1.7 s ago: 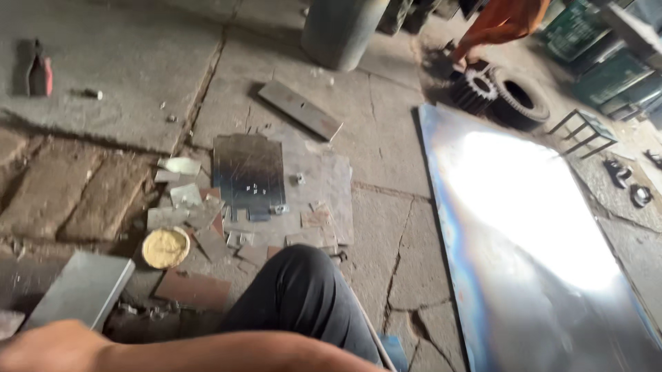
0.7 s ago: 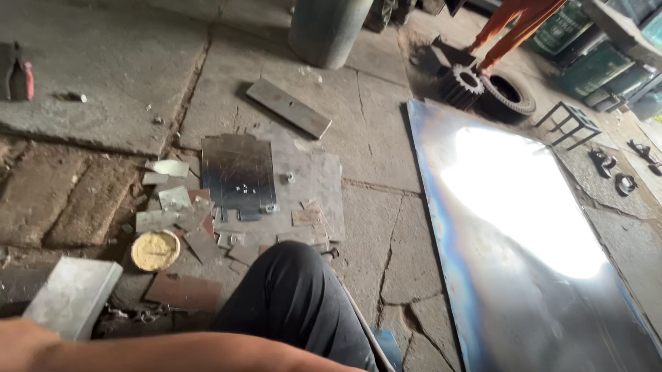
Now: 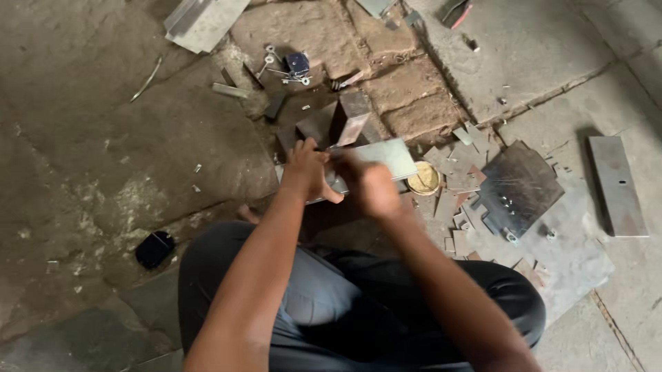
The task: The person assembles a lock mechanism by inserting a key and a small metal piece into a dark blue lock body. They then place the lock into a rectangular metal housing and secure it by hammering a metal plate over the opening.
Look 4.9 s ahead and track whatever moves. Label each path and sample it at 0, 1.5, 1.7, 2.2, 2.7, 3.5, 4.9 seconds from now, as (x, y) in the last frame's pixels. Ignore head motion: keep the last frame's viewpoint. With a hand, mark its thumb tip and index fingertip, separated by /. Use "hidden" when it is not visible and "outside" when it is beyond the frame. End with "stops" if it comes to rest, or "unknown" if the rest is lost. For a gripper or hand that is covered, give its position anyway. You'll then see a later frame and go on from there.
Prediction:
rectangular metal housing: (350, 170) (349, 172) (347, 170) (347, 171) (347, 171) (348, 170) (374, 174)
thin pointed metal tool: (339, 155) (382, 149) (399, 166) (384, 167) (383, 156) (379, 158) (358, 233)
left hand: (334, 196)/(326, 158) (340, 203)/(334, 151) (341, 203)/(336, 152) (342, 202)/(338, 151) (341, 203)/(337, 153) (340, 199)/(335, 147) (351, 202)/(352, 146)
right hand: (346, 171)/(340, 159) (375, 156)/(379, 151) (383, 165)/(386, 162) (377, 155)/(383, 151) (376, 162)/(381, 157) (373, 155)/(379, 147) (363, 240)/(364, 226)

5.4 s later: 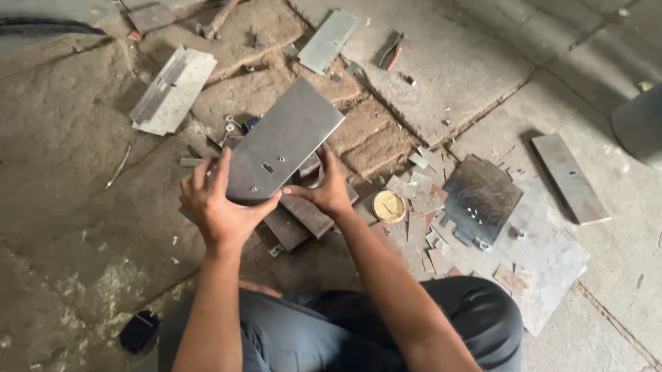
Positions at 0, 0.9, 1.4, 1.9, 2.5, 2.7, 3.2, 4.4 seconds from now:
rectangular metal housing: (271, 150) (306, 179) (297, 182) (300, 182) (304, 181) (301, 181) (301, 183) (324, 173)
wooden-handled hammer: hidden hidden hidden (546, 370) (431, 258) (375, 215) (388, 195) (404, 244)
upright steel block: (309, 170) (313, 192) (316, 206) stops
left hand: (275, 191)/(230, 150) (295, 219)/(272, 162) (289, 219)/(280, 160) (293, 218)/(290, 158) (297, 219)/(290, 158) (297, 221)/(291, 158) (297, 221)/(293, 156) (329, 215)/(299, 140)
right hand: (288, 189)/(324, 143) (424, 252)/(438, 220) unknown

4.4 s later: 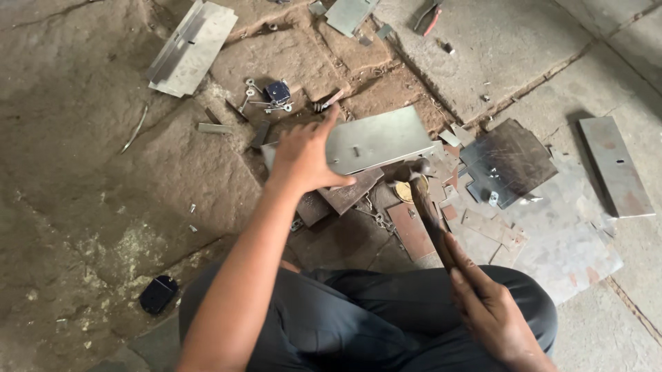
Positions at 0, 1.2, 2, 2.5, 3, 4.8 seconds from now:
rectangular metal housing: (352, 145) (363, 147) (362, 134) (218, 132) (362, 176) (383, 242)
wooden-handled hammer: (434, 227) (396, 192) (551, 243) hidden hidden hidden
left hand: (355, 191)/(327, 108) (339, 190)/(339, 122) (343, 188)/(322, 121) (246, 157)/(247, 142) (358, 192)/(352, 186) (362, 208)/(367, 224)
right hand: (453, 278)/(449, 235) (423, 229)/(420, 194) (546, 299)/(565, 271) unknown

